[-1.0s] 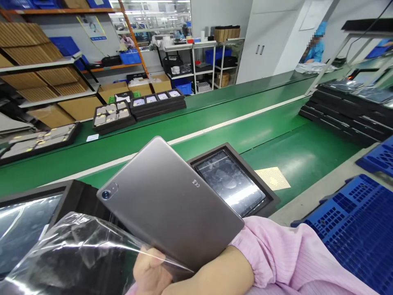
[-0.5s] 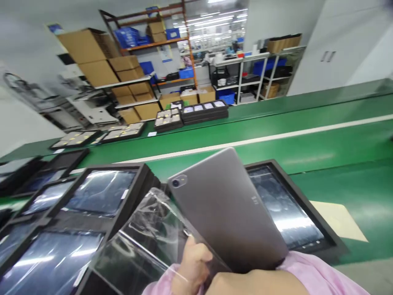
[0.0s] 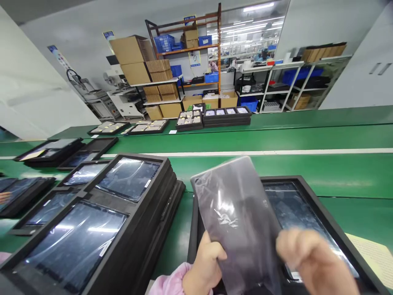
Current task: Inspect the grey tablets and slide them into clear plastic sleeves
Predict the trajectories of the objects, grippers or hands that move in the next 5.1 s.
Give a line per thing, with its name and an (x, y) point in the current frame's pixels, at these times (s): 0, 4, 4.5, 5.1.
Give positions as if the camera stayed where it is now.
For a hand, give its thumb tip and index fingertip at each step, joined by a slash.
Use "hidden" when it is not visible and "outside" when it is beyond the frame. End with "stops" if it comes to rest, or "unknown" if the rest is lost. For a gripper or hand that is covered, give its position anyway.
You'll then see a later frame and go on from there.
grey tablet in clear sleeve: (238, 229) (392, 213) stops
black foam tray: (101, 205) (101, 205) (254, 222) (252, 220)
left hand: (224, 259)/(226, 234) (224, 210)/(219, 206) (204, 222)/(194, 202) (202, 231)/(201, 242)

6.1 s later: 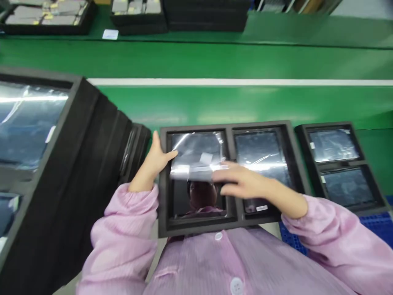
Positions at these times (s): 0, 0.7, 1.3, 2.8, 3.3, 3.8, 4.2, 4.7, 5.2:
grey tablet in clear sleeve: (198, 175) (198, 175) (198, 175) (198, 175) (195, 181) (191, 191) (207, 232) (191, 238) (204, 177)
grey tablet in clear sleeve: (262, 168) (262, 168) (262, 168) hidden (195, 185) (191, 200) (206, 241) (193, 241) (194, 177)
left hand: (175, 151)/(154, 130) (248, 183)/(253, 163) (240, 167)/(230, 143) (172, 191)/(185, 189) (175, 202)/(184, 193) (157, 181)/(163, 163) (160, 274)/(167, 222) (159, 261)/(168, 220) unknown
right hand: (219, 193)/(215, 187) (271, 132)/(269, 134) (303, 192)/(287, 192) unknown

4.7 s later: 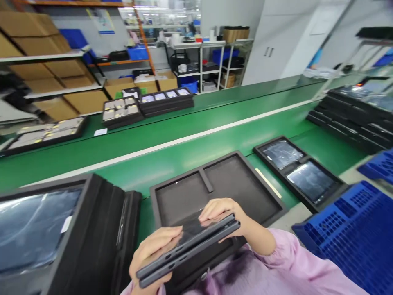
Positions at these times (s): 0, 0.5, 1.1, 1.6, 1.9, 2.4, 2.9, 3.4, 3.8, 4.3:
grey tablet in clear sleeve: (186, 244) (193, 211) (193, 219) (188, 210) (188, 209) (192, 216) (197, 220) (199, 217) (204, 241) (194, 206)
grey tablet in clear sleeve: (190, 253) (186, 214) (189, 222) (184, 214) (185, 213) (189, 221) (192, 224) (194, 219) (198, 243) (189, 209)
right hand: (219, 257)/(210, 223) (202, 216)/(199, 201) (176, 181)/(175, 175) (173, 180)/(173, 174) (175, 184)/(173, 174) (178, 188)/(174, 173) (188, 206)/(182, 180) (203, 212)/(195, 197) (182, 178)/(175, 166) (174, 162)/(168, 156)

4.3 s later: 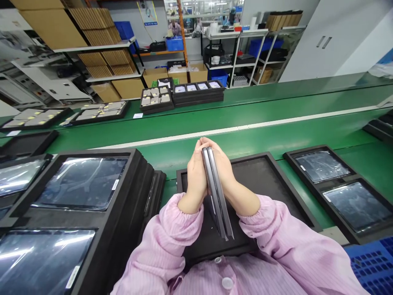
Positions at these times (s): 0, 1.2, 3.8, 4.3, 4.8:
grey tablet in clear sleeve: (220, 193) (224, 164) (292, 229) (267, 211) (268, 191)
grey tablet in clear sleeve: (214, 195) (215, 174) (280, 230) (254, 213) hidden
left hand: (197, 148)/(210, 144) (196, 144)/(198, 151) unknown
right hand: (208, 148)/(202, 141) (232, 171)/(224, 171) (280, 192)/(270, 208) (282, 191)/(261, 180) (302, 176)/(289, 172)

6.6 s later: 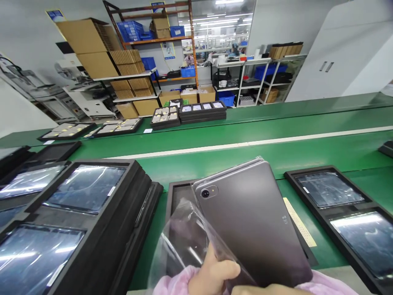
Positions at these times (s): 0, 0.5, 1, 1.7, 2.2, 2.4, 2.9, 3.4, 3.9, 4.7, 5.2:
grey tablet in clear sleeve: (253, 229) (249, 234) (263, 210) (245, 185) stops
grey tablet in clear sleeve: hidden (190, 216) (197, 224) (244, 218) (224, 218) (220, 210) (229, 232) (242, 249) (247, 251) (251, 255) (251, 255)
left hand: (238, 269)/(238, 234) (204, 240)/(201, 231) (186, 249)/(182, 237) (227, 261)/(228, 238) (213, 252)/(215, 230) (210, 239)/(210, 220) (211, 278)/(213, 250) outside/(228, 266) outside/(228, 269) outside/(244, 280) outside/(247, 286)

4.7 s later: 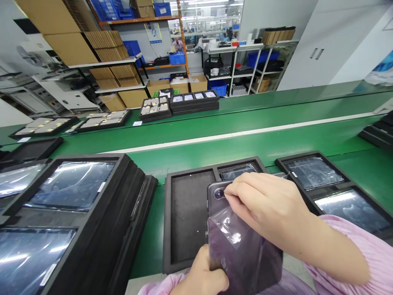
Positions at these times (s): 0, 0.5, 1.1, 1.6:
left hand: (227, 284)/(238, 260) (232, 282)/(241, 265) (223, 272)/(225, 248) (226, 272)/(239, 258)
right hand: (235, 187)/(233, 203) (242, 188)/(239, 202) (245, 188)/(239, 202) (244, 190)/(248, 212)

